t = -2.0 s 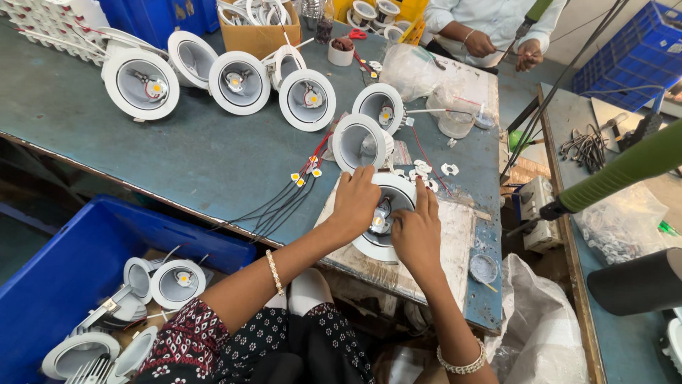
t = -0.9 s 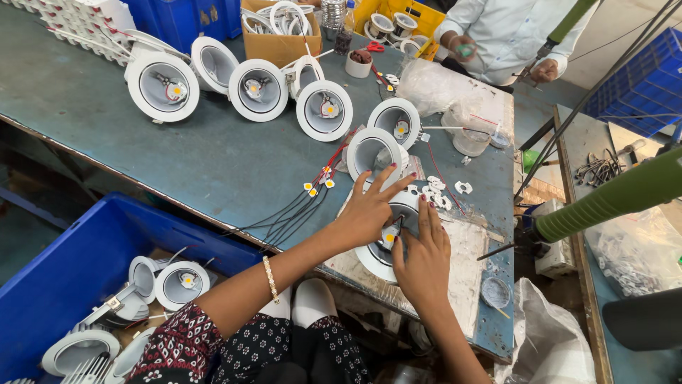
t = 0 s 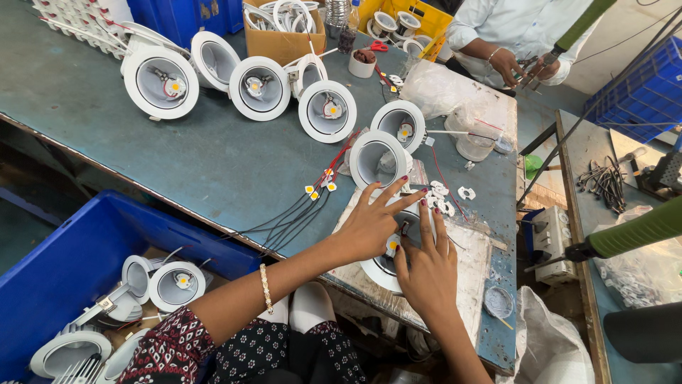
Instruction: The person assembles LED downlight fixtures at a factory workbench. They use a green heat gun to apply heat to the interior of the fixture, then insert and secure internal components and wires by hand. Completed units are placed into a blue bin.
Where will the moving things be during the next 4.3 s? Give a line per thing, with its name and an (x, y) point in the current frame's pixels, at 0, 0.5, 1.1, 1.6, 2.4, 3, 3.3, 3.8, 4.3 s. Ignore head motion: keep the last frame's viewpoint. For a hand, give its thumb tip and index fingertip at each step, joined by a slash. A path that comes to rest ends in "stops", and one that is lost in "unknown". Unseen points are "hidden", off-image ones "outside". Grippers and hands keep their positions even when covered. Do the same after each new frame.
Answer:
thin white wire sleeve: hidden hidden hidden hidden hidden hidden hidden (542, 167) (557, 139)
left hand: (384, 241)/(386, 236) (387, 250)/(388, 235) (385, 245)/(388, 233) (380, 248)/(381, 242) (413, 192)/(422, 197) (420, 180)/(425, 182) (417, 180)/(421, 177) (440, 169)/(443, 163) (446, 171)/(448, 163)
right hand: (400, 252)/(402, 241) (398, 251)/(400, 238) (400, 248)/(404, 237) (406, 245)/(404, 234) (430, 204)/(429, 204) (392, 208)/(407, 205) (399, 205)/(408, 206) (507, 177)/(498, 174) (505, 154)/(505, 144)

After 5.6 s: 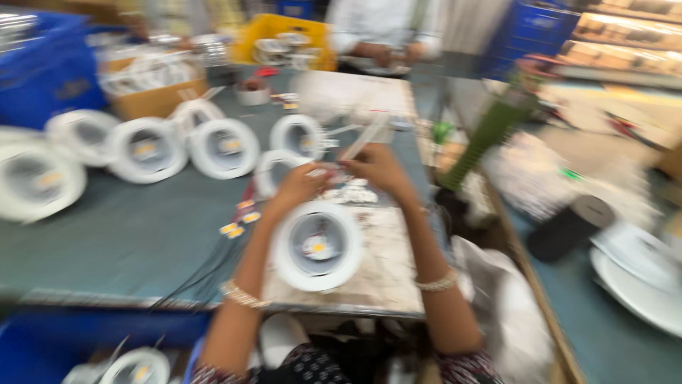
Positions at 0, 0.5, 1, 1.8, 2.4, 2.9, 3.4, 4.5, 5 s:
white round LED downlight fixture: (317, 246) (316, 245) (322, 241) (329, 241) stops
thin white wire sleeve: (362, 140) (341, 177) (346, 180) (334, 183) (337, 175) hidden hidden (334, 175) (343, 178)
left hand: (331, 176)/(335, 172) (321, 203)/(328, 205) (303, 225)/(309, 202) (308, 225)/(309, 201) (307, 225)/(305, 200) stops
right hand: (344, 164)/(343, 163) (332, 203)/(329, 208) (335, 203)/(325, 203) (329, 206)/(324, 208) (330, 205)/(325, 207) (331, 208)/(326, 209) (343, 206)/(335, 207) (331, 203)/(326, 206) (336, 203)/(332, 207)

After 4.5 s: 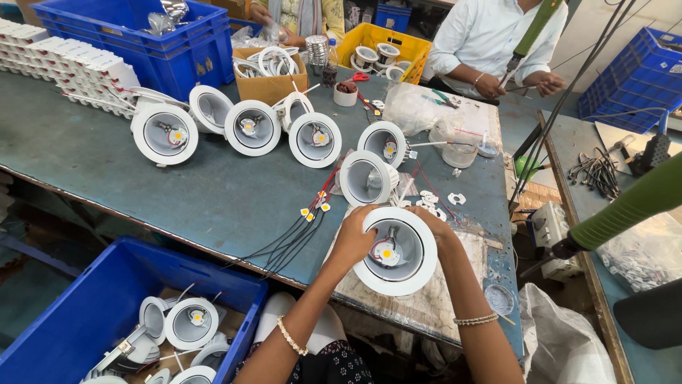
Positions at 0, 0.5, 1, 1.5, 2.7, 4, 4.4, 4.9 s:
left hand: (374, 231)/(377, 207) (374, 231)/(376, 207) (382, 233)/(373, 208) (381, 247)/(386, 243) (384, 239)/(386, 233) (378, 249)/(378, 247) stops
right hand: (396, 216)/(391, 218) (402, 218)/(397, 220) (401, 221)/(395, 222) (431, 206)/(432, 203) (395, 255)/(400, 245) (398, 257)/(398, 244) (433, 177)/(424, 180) (433, 179)/(433, 185)

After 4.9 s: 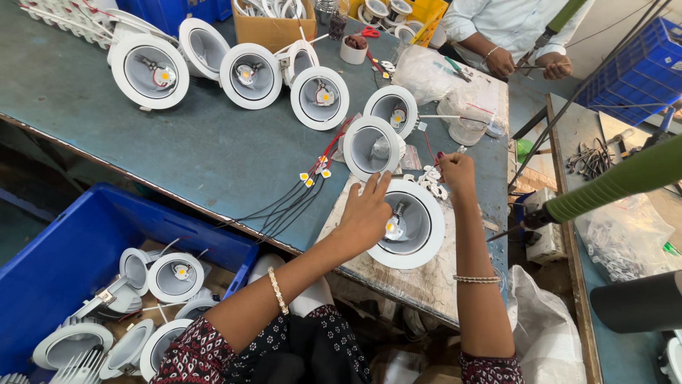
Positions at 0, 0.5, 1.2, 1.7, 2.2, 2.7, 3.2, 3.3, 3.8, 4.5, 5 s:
white round LED downlight fixture: (402, 224) (400, 223) (393, 224) (384, 229) (409, 224) stops
small black wire clamp: hidden hidden hidden hidden (437, 269) (429, 273) (428, 270) (428, 270) (421, 264) (425, 263) (429, 266)
left hand: (377, 223)/(378, 221) (377, 228)/(388, 217) (363, 202)/(366, 198) (350, 197)/(355, 202) (414, 289)/(417, 271) (428, 276)/(426, 277) (428, 271)/(424, 275) (428, 271)/(425, 274) (421, 266)/(416, 269) (427, 267)/(426, 265) (422, 267)/(423, 262)
right hand: (440, 157)/(438, 163) (444, 158)/(444, 164) (436, 211)/(433, 208) (422, 227)/(425, 225) (443, 273)/(443, 269) (445, 231)/(443, 229) (437, 210)/(438, 208) (433, 209)/(435, 210) (437, 241)/(445, 244) (433, 266)/(430, 264) (453, 239)/(450, 236)

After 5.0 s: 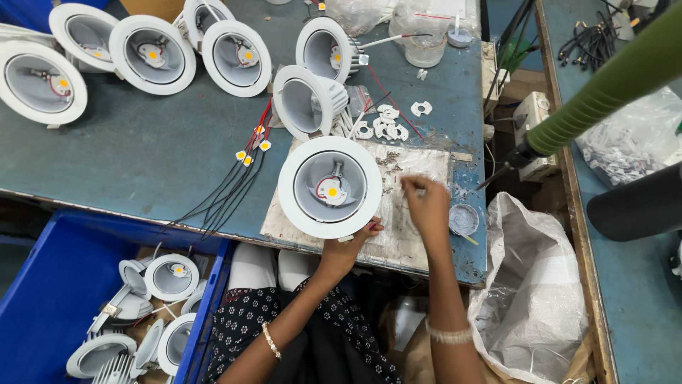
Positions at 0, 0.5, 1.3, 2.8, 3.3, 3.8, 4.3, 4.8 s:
white round LED downlight fixture: (329, 187) (329, 187) (329, 187) (329, 187) (329, 187) (350, 187) stops
left hand: (370, 225)/(372, 219) (369, 224)/(371, 219) (374, 233)/(374, 228) (373, 243)/(371, 242) (328, 255)/(334, 253) (340, 163)/(335, 162) (333, 166)/(332, 164) (336, 169)/(334, 168)
right hand: (407, 184)/(404, 181) (397, 153)/(400, 147) (390, 219)/(385, 219) (389, 232)/(388, 230) (395, 229)/(393, 229) (396, 226)/(396, 225) (430, 233)/(429, 226) (541, 162)/(514, 164)

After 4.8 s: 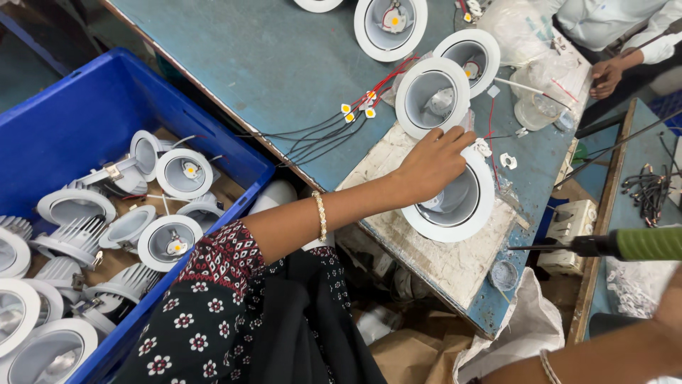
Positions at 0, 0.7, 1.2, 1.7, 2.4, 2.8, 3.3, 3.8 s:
green electric screwdriver: (648, 244) (660, 218) (596, 177) (583, 171) (572, 165) (566, 164) (581, 159) (582, 171)
left hand: (451, 170)/(447, 169) (447, 173)/(448, 169) (448, 168)/(447, 167) (451, 167)/(449, 167) (453, 166)/(449, 168) (451, 166)/(449, 166) (453, 165)/(452, 165) (437, 165)/(439, 162)
right hand: (665, 266)/(637, 255) outside outside/(631, 154) (666, 215)/(597, 165) (657, 203)/(585, 165) (642, 192)/(590, 147) (670, 196)/(606, 137) (670, 196)/(600, 162)

